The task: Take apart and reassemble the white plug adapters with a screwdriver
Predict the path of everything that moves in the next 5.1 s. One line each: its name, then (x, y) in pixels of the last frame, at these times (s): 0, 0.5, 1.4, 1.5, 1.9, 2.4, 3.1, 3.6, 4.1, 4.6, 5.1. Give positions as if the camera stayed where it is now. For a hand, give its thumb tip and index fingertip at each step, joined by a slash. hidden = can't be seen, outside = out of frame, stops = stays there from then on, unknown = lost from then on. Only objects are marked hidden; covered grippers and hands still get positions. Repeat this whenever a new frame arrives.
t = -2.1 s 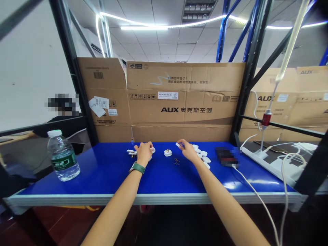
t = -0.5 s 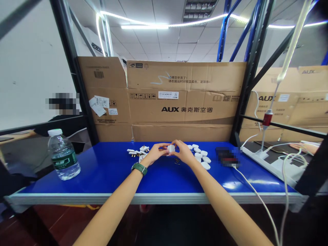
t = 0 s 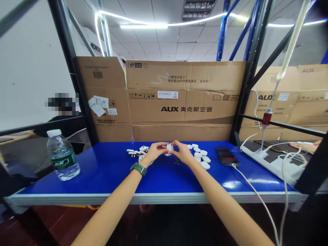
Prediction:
white plug base with pins: (168, 148) (169, 148) (169, 148) (169, 147) (170, 148) (169, 153) (170, 158) stops
white plug cover: (171, 147) (171, 145) (170, 146) (170, 144) (173, 149) (170, 156) (171, 161) stops
small dark screw: hidden hidden hidden hidden hidden hidden (176, 153) (169, 153) (169, 157) hidden hidden
left hand: (169, 151)/(169, 144) (169, 147)/(168, 145) (169, 148)/(168, 146) (168, 146)/(168, 143) (172, 152)/(171, 145) (170, 156)/(169, 152) (171, 163)/(169, 157) (171, 167)/(170, 157) stops
right hand: (169, 153)/(170, 147) (171, 150)/(168, 144) (173, 149)/(168, 145) (174, 146)/(170, 143) (174, 146)/(171, 145) (178, 157)/(175, 157) (177, 154)/(174, 155) (170, 156)/(169, 156) (171, 158)/(169, 158) (174, 145)/(170, 144) (174, 142)/(174, 141)

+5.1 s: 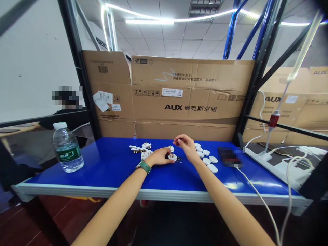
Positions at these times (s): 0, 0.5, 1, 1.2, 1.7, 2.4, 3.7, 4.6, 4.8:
right hand: (178, 140)/(177, 139) (176, 141)/(175, 140) (176, 141)/(175, 141) (175, 143)/(174, 143) (176, 142)/(175, 141) (177, 141)/(176, 141) (175, 145)/(169, 139) (171, 144)/(171, 137) (175, 141)/(172, 137)

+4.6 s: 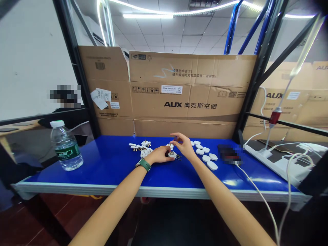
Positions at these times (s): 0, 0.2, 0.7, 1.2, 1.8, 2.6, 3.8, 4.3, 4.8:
white plug base with pins: (172, 154) (172, 154) (172, 154) (172, 154) (169, 147) stops
white plug cover: (173, 156) (173, 157) (173, 157) (173, 156) (170, 150) stops
small screwdriver: (172, 143) (173, 142) (173, 141) (174, 142) (185, 136) hidden hidden hidden hidden
white plug base with pins: hidden hidden hidden hidden hidden hidden (160, 145) (161, 142) (168, 141)
white plug cover: hidden hidden hidden hidden hidden hidden (182, 139) (184, 135) (173, 140)
left hand: (175, 160)/(170, 155) (175, 160)/(170, 155) (175, 160)/(170, 155) (174, 159)/(169, 155) (169, 153)/(168, 148) (150, 144)/(150, 143) (161, 146)/(160, 145) (160, 142)/(161, 143) (167, 143)/(171, 143)
right hand: (171, 141)/(170, 135) (175, 139)/(172, 135) (175, 139)/(172, 133) (174, 141)/(173, 137) (186, 133)/(184, 128) (197, 148)/(194, 146) (181, 140)/(180, 137) (187, 130)/(182, 136) (176, 140)/(174, 141)

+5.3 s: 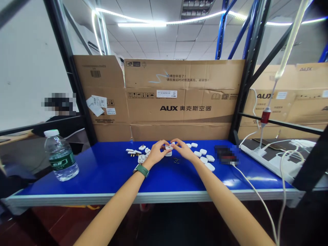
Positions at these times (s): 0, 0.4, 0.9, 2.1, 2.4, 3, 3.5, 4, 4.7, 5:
white plug base with pins: (168, 147) (166, 147) (164, 147) (167, 148) (168, 147) (168, 146) (171, 148) (174, 163) (171, 163) (171, 161)
white plug cover: (172, 145) (175, 147) (177, 148) (171, 146) (171, 146) (171, 145) (173, 148) (175, 166) (172, 166) (173, 164)
left hand: (171, 150)/(169, 146) (169, 150)/(167, 145) (170, 151)/(168, 143) (172, 152)/(171, 142) (172, 151)/(172, 141) (171, 149)/(172, 139) (172, 154)/(174, 142) (174, 169)/(175, 162) (172, 169)/(171, 163) (174, 170)/(169, 162)
right hand: (172, 144)/(171, 143) (175, 139)/(173, 149) (176, 139)/(173, 147) (171, 146)/(170, 146) (171, 146)/(171, 146) (171, 146)/(167, 145) (173, 146)/(173, 147) (176, 154)/(174, 149) (177, 155)/(176, 155) (174, 152)/(171, 152)

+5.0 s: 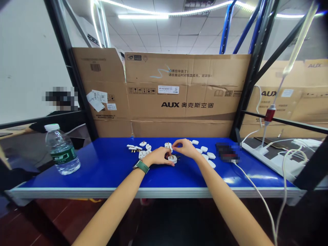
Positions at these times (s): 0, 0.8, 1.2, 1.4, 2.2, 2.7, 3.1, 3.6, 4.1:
small screwdriver: hidden hidden hidden hidden (172, 146) (178, 151) stops
small dark screw: (172, 148) (170, 155) (171, 156) (170, 155) hidden hidden hidden hidden hidden
right hand: (174, 149)/(172, 148) (173, 158)/(171, 157) (173, 157)/(172, 157) (173, 157)/(171, 157) (172, 143)/(171, 146) (181, 133)/(184, 142) (179, 135)/(182, 143) stops

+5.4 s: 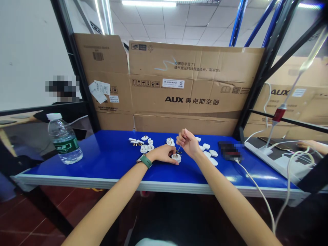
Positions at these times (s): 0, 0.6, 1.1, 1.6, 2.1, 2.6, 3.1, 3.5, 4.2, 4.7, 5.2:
left hand: (178, 166)/(172, 157) (179, 166)/(173, 157) (179, 166)/(173, 157) (177, 163)/(175, 155) (176, 163)/(176, 156) (177, 163)/(177, 156) (177, 162)/(178, 157) (177, 162)/(176, 157) (176, 166)/(180, 153) (176, 166)/(179, 155) (176, 166)/(178, 156)
right hand: (185, 129)/(187, 138) (184, 128)/(187, 137) (183, 130)/(185, 138) (183, 130)/(185, 139) (183, 130)/(185, 139) (182, 130)/(185, 138) (183, 129)/(186, 138) (188, 127)/(189, 136) (183, 129)/(185, 138) (181, 130)/(183, 139) (175, 138)/(173, 138)

